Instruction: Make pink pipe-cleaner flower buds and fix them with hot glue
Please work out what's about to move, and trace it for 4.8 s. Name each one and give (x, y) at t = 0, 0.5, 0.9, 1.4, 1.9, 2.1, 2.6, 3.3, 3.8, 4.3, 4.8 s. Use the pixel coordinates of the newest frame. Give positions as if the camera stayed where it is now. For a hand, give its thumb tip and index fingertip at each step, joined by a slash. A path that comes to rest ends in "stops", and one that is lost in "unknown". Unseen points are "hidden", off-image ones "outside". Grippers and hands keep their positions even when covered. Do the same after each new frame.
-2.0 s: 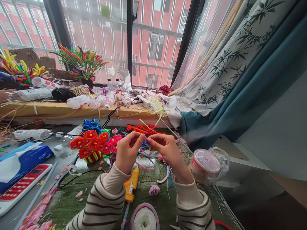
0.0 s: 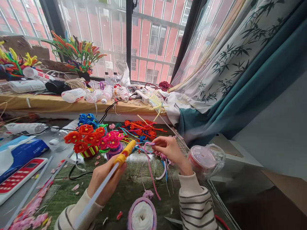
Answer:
yellow hot glue gun: (123, 157) (119, 160) (119, 160) (118, 160) (117, 159) (117, 159) (117, 159) (117, 159) (117, 158) (127, 168) (128, 194)
small purple pipe-cleaner coil: (151, 144) (145, 148) (144, 148) (144, 149) (143, 149) (143, 148) (144, 149) (145, 148) (145, 148) (151, 143) (157, 142)
left hand: (124, 165)/(123, 162) (119, 168)/(123, 173) (119, 168)/(124, 173) (119, 167)/(122, 175) (118, 167)/(122, 175) (118, 167)/(121, 177) (117, 170)/(120, 176) (117, 168)/(120, 176) (118, 168)/(120, 177) (121, 175)/(124, 168) (109, 190)/(122, 182)
right hand: (151, 148)/(152, 147) (145, 150)/(145, 150) (144, 151)/(144, 150) (143, 151)/(143, 151) (143, 152)/(142, 151) (143, 152)/(142, 151) (143, 152)/(142, 151) (145, 151)/(144, 150) (145, 151)/(145, 150) (149, 147)/(151, 146) (156, 147)/(156, 144)

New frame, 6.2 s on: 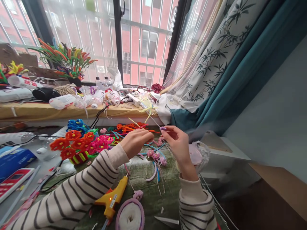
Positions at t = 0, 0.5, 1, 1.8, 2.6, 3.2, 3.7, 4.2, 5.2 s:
small purple pipe-cleaner coil: (163, 128) (158, 128) (163, 126) (140, 136) (135, 139) (136, 140) (137, 143) stops
long pink pipe cleaner: (126, 168) (127, 163) (134, 158) (127, 182) (125, 173) (124, 168) (123, 172) stops
left hand: (152, 139)/(152, 143) (149, 128)/(151, 129) (158, 122)/(160, 123) (138, 131)/(137, 132) (132, 132)/(132, 132) (130, 136)/(129, 136) (134, 139)/(134, 141) (135, 140)/(135, 143) (135, 140)/(136, 141)
right hand: (161, 131)/(161, 130) (157, 132)/(156, 129) (162, 131)/(161, 127) (141, 142)/(137, 137) (134, 144)/(132, 140) (135, 144)/(136, 145) (136, 146)/(137, 147) (137, 147)/(138, 148) (137, 146)/(139, 148)

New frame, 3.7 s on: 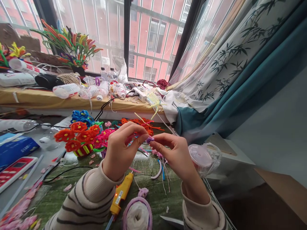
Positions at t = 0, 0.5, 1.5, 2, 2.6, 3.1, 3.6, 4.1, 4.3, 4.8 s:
small purple pipe-cleaner coil: (150, 140) (151, 141) (151, 141) (151, 140) (151, 139) (151, 138) (151, 138) (153, 136) stops
long pink pipe cleaner: (133, 169) (134, 171) (134, 169) (138, 169) (135, 172) (131, 178) (135, 170) (138, 159) (145, 151) (153, 151)
left hand: (146, 135)/(146, 138) (148, 136)/(148, 139) (147, 136)/(150, 138) (147, 135)/(149, 136) (147, 135)/(149, 138) (146, 133)/(148, 136) (147, 134)/(149, 136) (148, 133)/(148, 133) (149, 135)/(148, 136) (153, 137)/(150, 136)
right hand: (148, 143)/(148, 144) (149, 144)/(149, 145) (150, 143)/(151, 146) (149, 144)/(151, 147) (151, 142)/(151, 145) (151, 141)/(153, 137) (152, 140)/(153, 137) (155, 138)/(154, 135) (157, 137)/(156, 134) (158, 136)/(157, 133)

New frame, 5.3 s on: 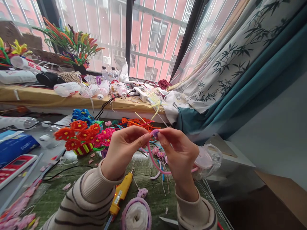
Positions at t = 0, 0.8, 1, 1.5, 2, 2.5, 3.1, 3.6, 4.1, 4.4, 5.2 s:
long pink pipe cleaner: (157, 167) (160, 151) (197, 146) (157, 150) (156, 156) (157, 152) (161, 152) (161, 153) (162, 154) (161, 153) (154, 156)
left hand: (153, 137)/(150, 138) (156, 138)/(153, 138) (157, 138)/(153, 138) (156, 137)/(152, 137) (153, 137)/(149, 138) (155, 139)/(151, 137) (154, 136)/(152, 134) (153, 137)/(153, 130) (153, 138)/(155, 131) (152, 138)/(155, 131) (151, 136)/(152, 133)
right hand: (159, 137)/(160, 133) (159, 137)/(161, 134) (159, 138)/(160, 135) (155, 136)/(158, 135) (156, 136)/(155, 133) (153, 137)/(152, 133) (155, 136)/(159, 129) (155, 137)/(156, 132) (156, 136)/(158, 133) (156, 136)/(157, 133) (152, 136)/(153, 134)

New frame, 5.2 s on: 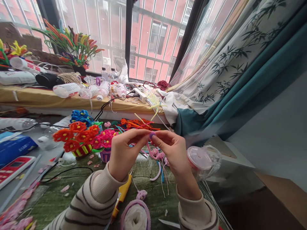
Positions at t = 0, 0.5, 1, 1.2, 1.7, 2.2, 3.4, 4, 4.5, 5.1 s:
small purple pipe-cleaner coil: (152, 136) (150, 138) (149, 135) (149, 137) (150, 140) (150, 140) (148, 147) (150, 141) (149, 145) (148, 143)
long pink pipe cleaner: (153, 157) (148, 157) (142, 151) (142, 152) (142, 152) (144, 151) (139, 175) (149, 172) (147, 177) (151, 176)
left hand: (151, 138)/(152, 135) (151, 137)/(148, 136) (151, 137)/(148, 137) (149, 138)/(148, 139) (148, 139)/(150, 141) (148, 141)/(146, 144) (150, 146)/(145, 151) (152, 143)/(149, 144) (152, 147)/(149, 150) (151, 146)/(149, 149)
right hand: (151, 138)/(152, 136) (150, 138)/(150, 138) (150, 137)/(153, 139) (150, 139)/(151, 137) (148, 141)/(149, 143) (147, 145)/(150, 142) (151, 142)/(150, 148) (153, 143)/(154, 144) (151, 146)/(151, 147) (149, 141)/(151, 147)

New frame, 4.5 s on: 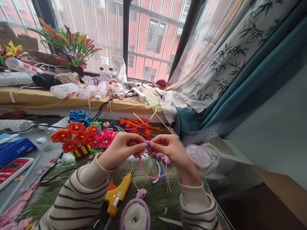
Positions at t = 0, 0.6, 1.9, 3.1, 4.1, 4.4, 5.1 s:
yellow hot glue gun: (118, 194) (118, 194) (118, 194) hidden (128, 130) (131, 132) (132, 135)
small purple pipe-cleaner coil: (148, 144) (146, 142) (142, 142) (146, 140) (148, 135) (146, 137) (153, 134)
long pink pipe cleaner: (146, 176) (149, 175) (142, 166) (142, 162) (138, 157) (138, 148) (136, 125)
left hand: (150, 146)/(148, 149) (149, 145)/(147, 148) (140, 142)/(140, 142) unknown
right hand: (149, 145)/(149, 146) (147, 141)/(149, 146) (143, 144)/(144, 145) (146, 141)/(146, 143) (148, 135)/(148, 138) (145, 138)/(146, 141) (153, 133)/(154, 137)

